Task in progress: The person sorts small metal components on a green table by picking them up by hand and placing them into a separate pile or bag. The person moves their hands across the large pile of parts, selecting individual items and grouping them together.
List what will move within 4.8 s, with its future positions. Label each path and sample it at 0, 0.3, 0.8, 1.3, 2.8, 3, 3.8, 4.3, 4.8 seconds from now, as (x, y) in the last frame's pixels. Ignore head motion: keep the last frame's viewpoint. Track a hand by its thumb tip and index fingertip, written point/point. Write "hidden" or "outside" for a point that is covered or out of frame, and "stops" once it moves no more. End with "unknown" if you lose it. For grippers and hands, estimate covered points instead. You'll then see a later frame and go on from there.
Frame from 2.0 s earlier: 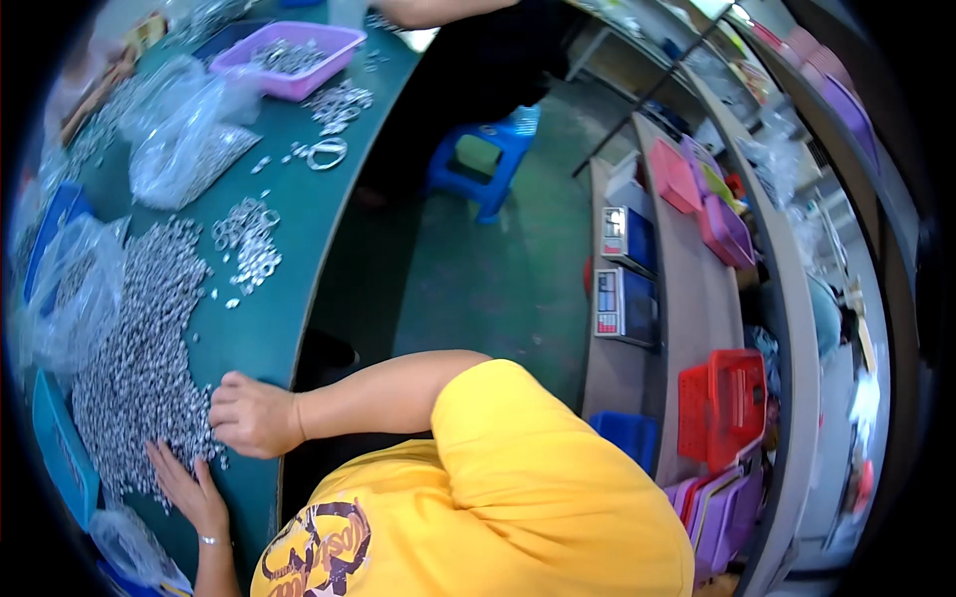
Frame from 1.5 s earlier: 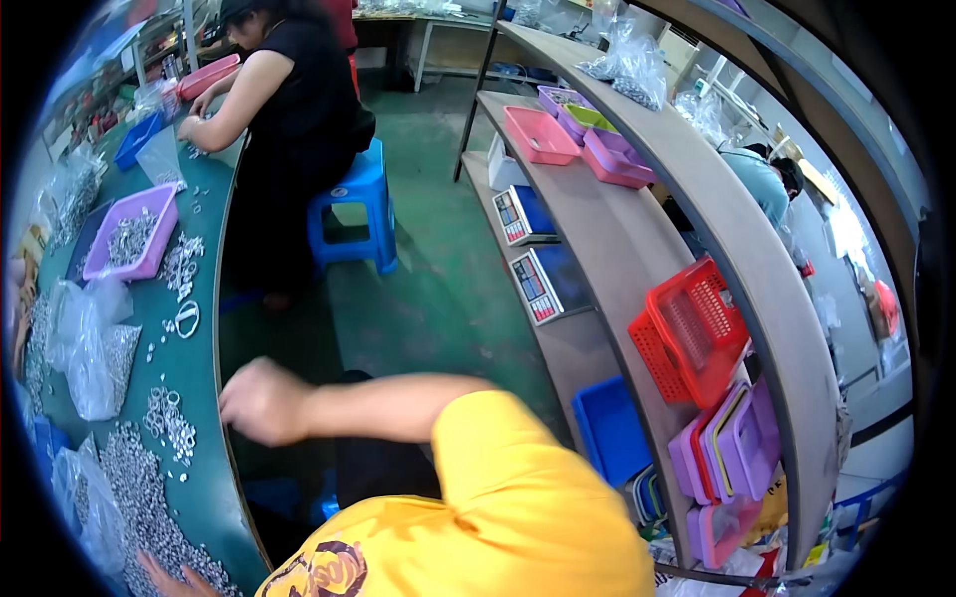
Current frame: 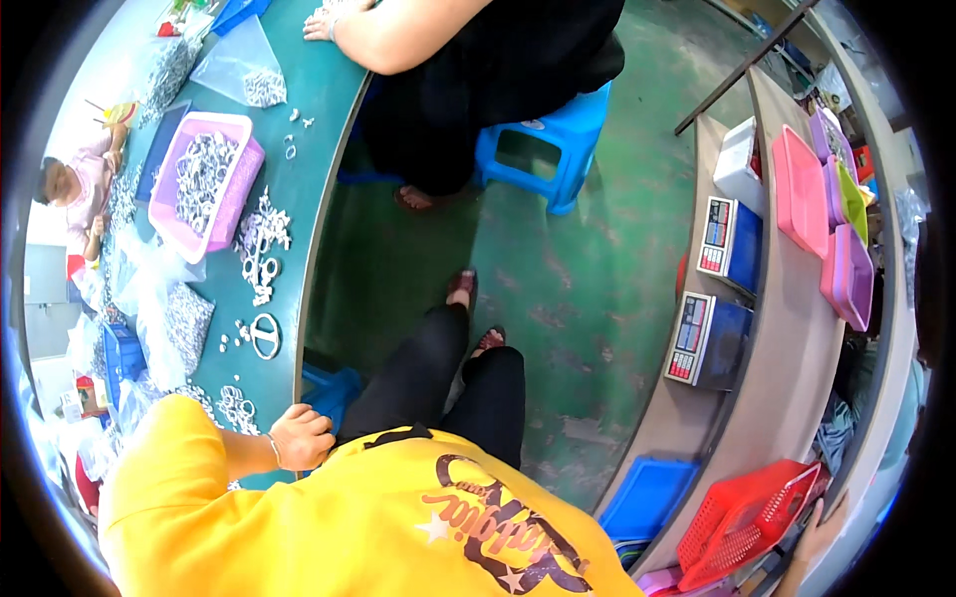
left hand: (328, 450)/(330, 443) (331, 448)/(337, 435) (331, 445)/(338, 430) (323, 448)/(327, 436) (287, 467)/(296, 457) (293, 459)/(301, 449) (345, 423)/(341, 417) (303, 448)/(300, 445) (321, 569)/(295, 553)
right hand: (827, 503)/(849, 492) (821, 498)/(846, 487) (821, 498)/(847, 489) (818, 501)/(844, 490) (518, 371)/(517, 368) (533, 394)/(532, 391) (494, 416)/(490, 413) (354, 379)/(356, 366) (257, 458)/(249, 459)

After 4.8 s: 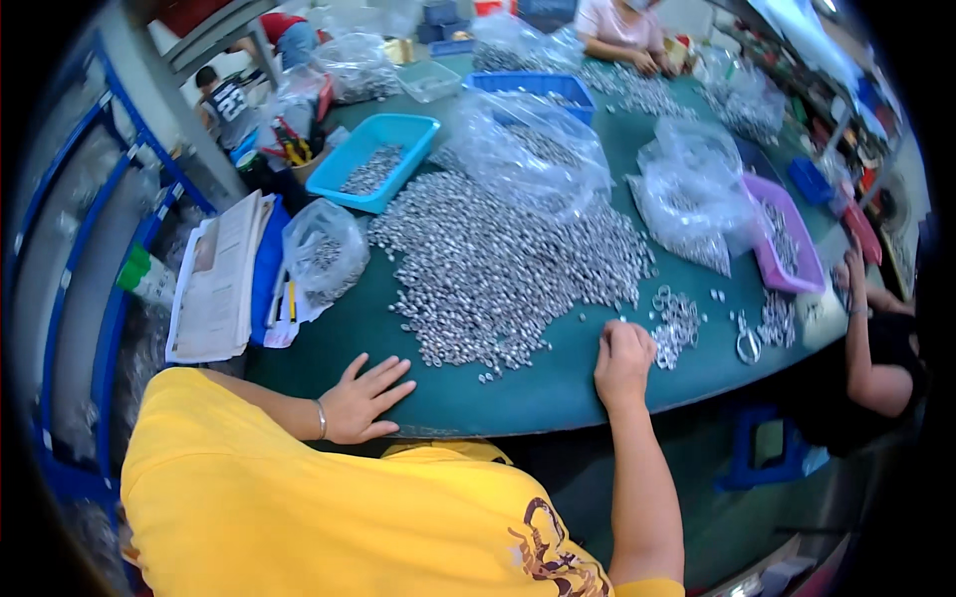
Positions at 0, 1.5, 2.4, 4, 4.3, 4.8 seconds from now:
left hand: (394, 427)/(411, 385) (419, 437)/(432, 394) (410, 433)/(423, 392) (385, 523)/(408, 505) (420, 427)/(439, 403) (454, 369)/(456, 359)
right hand: (606, 341)/(608, 332) (624, 358)/(627, 353) (606, 364)/(605, 357) (484, 389)/(469, 370) (554, 373)/(552, 357) (523, 374)/(522, 364)

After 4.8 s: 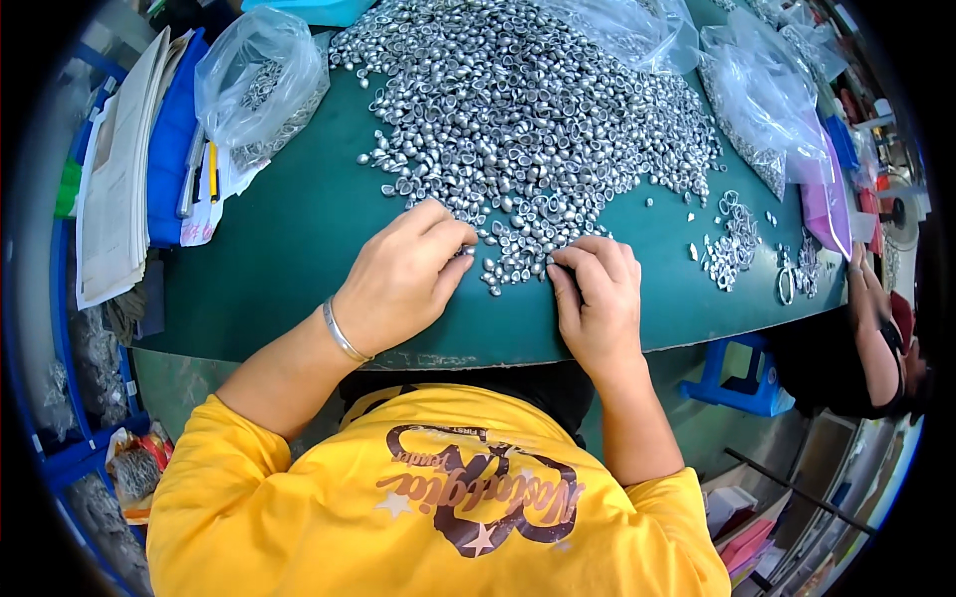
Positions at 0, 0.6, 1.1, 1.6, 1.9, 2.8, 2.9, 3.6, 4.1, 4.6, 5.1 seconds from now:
handful of small silver metal caps: hidden hidden hidden (579, 251) (581, 267) (587, 250) (573, 239) (596, 267) (599, 239) (602, 213) (622, 224)
few small silver metal caps: hidden (507, 277) (501, 271) (482, 253) (470, 243) (465, 213) (466, 214) (477, 222) hidden hidden hidden
left hand: (462, 257)/(468, 244) (499, 287)/(501, 269) (494, 276)/(495, 258) (468, 241)/(478, 231) (460, 244)/(474, 224) (505, 222)/(504, 218) (499, 219)/(508, 213) (476, 215)/(483, 206) (505, 226)/(509, 215) (513, 231)/(523, 220) (517, 233)/(515, 226)
right hand: (560, 268)/(563, 256) (567, 273)/(566, 260) (554, 256)/(557, 242) (595, 251)/(581, 237) (589, 267)/(582, 247) (555, 238)/(552, 225) (564, 238)/(556, 221) (595, 254)/(591, 234) (539, 229)/(550, 224) (614, 202)/(599, 196) (635, 197)/(620, 207)

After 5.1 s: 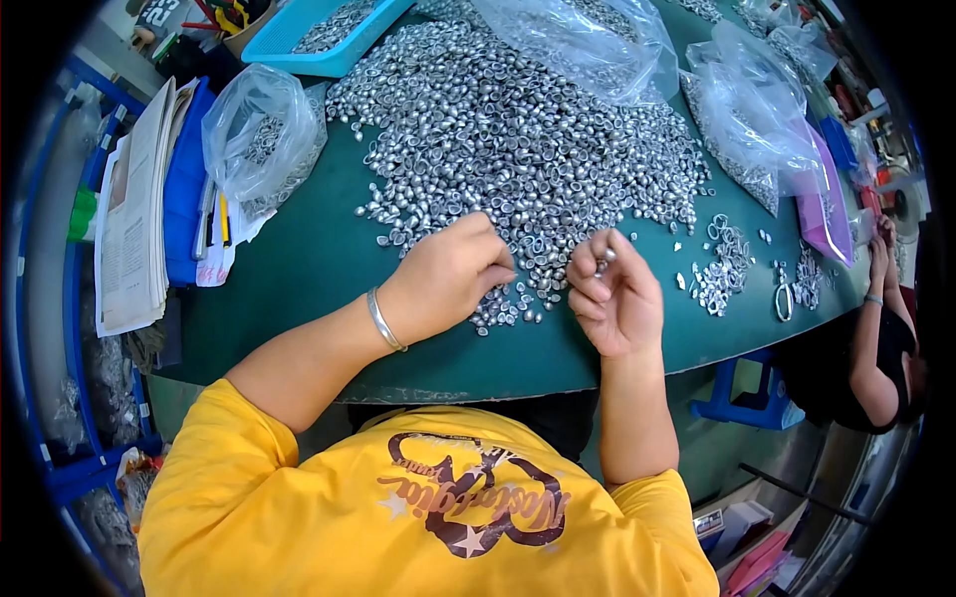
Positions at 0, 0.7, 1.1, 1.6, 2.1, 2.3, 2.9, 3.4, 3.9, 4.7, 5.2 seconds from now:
handful of small silver metal caps: (603, 263) hidden hidden (571, 238) (581, 233) (586, 230) (598, 223) hidden hidden hidden (579, 210)
few small silver metal caps: hidden (487, 231) (484, 226) (481, 221) (477, 216) (480, 218) hidden hidden (461, 197) (442, 194) (429, 192)
left hand: (505, 276)/(501, 269) (477, 221)/(491, 226) (459, 217)/(462, 214) (492, 254)/(489, 242) (463, 208)/(478, 213) (466, 207)/(480, 216) (453, 195)/(452, 191) (490, 206)/(488, 200) (454, 175)/(465, 179) (468, 218)/(463, 207) (470, 192)/(471, 185)
right hand: (616, 235)/(600, 246) (555, 238)/(556, 229) (525, 249)/(530, 244) (561, 196)/(556, 211) (530, 221)/(537, 218) (532, 217)/(536, 210) (578, 200)/(561, 202) (517, 210)/(522, 209) (531, 195)/(524, 190) (522, 193)/(526, 187) (569, 169)/(563, 181)

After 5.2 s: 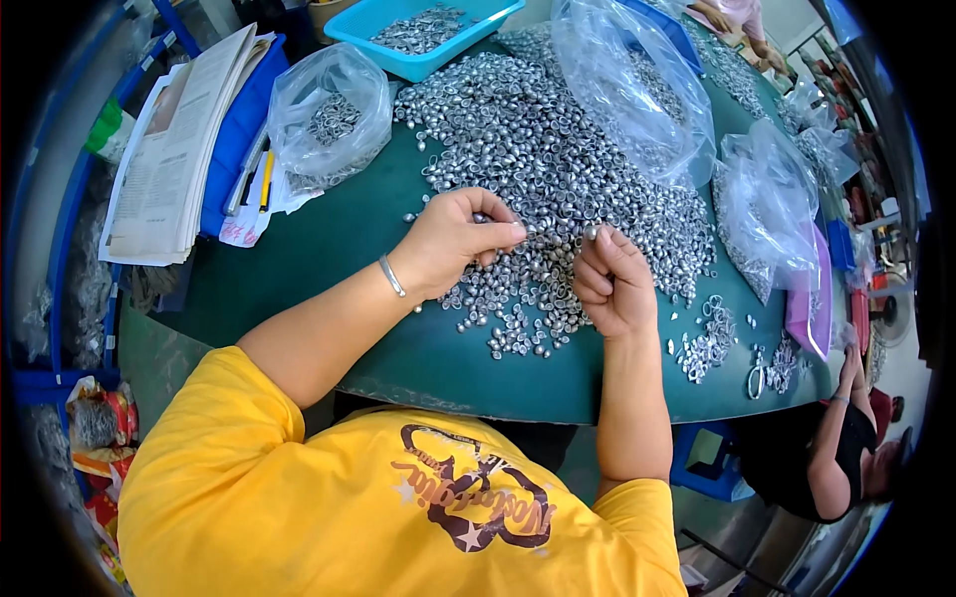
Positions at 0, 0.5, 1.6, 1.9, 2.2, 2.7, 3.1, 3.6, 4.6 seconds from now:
handful of small silver metal caps: (605, 269) hidden hidden (559, 262) (595, 255) (580, 256) (569, 257) (556, 259) hidden
left hand: (518, 229)/(518, 223) (473, 174)/(475, 176) (475, 252)/(476, 237) (478, 254)/(469, 243) (478, 256)/(476, 247) (478, 245)/(485, 236) (478, 244)/(486, 232) (474, 234)/(481, 224) (487, 292)/(484, 313)
right hand: (605, 232)/(598, 240) (569, 258)/(563, 259) (531, 244)/(532, 252) (554, 234)/(546, 247) (592, 225)/(579, 236) (507, 247)/(509, 245) (504, 247)/(511, 248) (521, 247)/(524, 244) (518, 252)/(521, 250)

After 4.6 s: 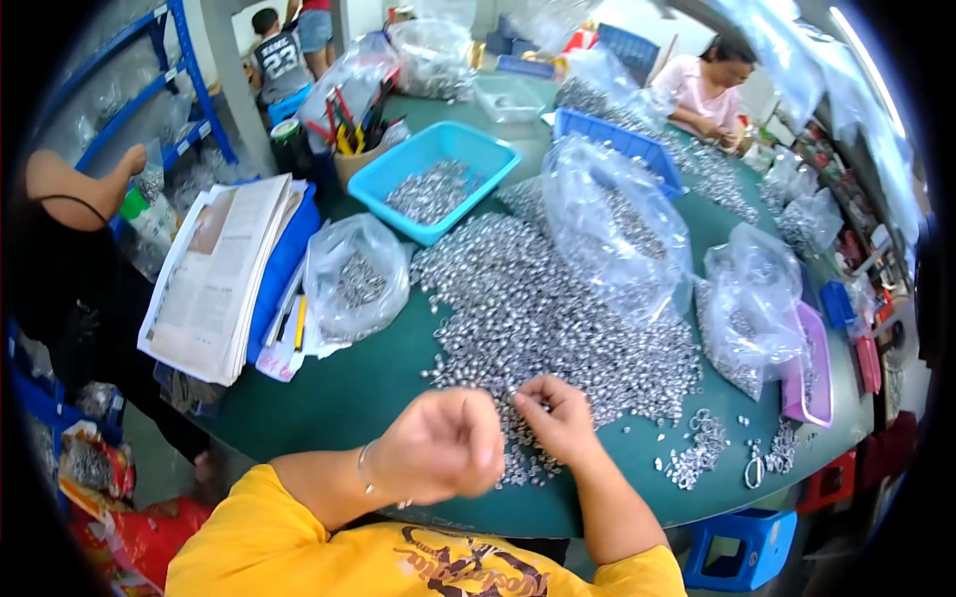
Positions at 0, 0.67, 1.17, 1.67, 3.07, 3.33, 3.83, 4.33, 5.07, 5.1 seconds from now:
handful of small silver metal caps: hidden hidden hidden hidden (548, 404) (538, 407) (521, 418) (505, 428) (660, 232) (663, 233)
few small silver metal caps: hidden hidden hidden hidden hidden hidden (443, 384) (468, 384) hidden hidden
right hand: (514, 399)/(517, 397) (512, 386)/(515, 384) (504, 384)/(509, 383) (498, 380)/(503, 379) (516, 404)/(517, 398) (508, 406)/(507, 397) (515, 407)/(517, 404) (500, 390)/(482, 407) (663, 203)/(654, 218) (664, 202)/(652, 211)

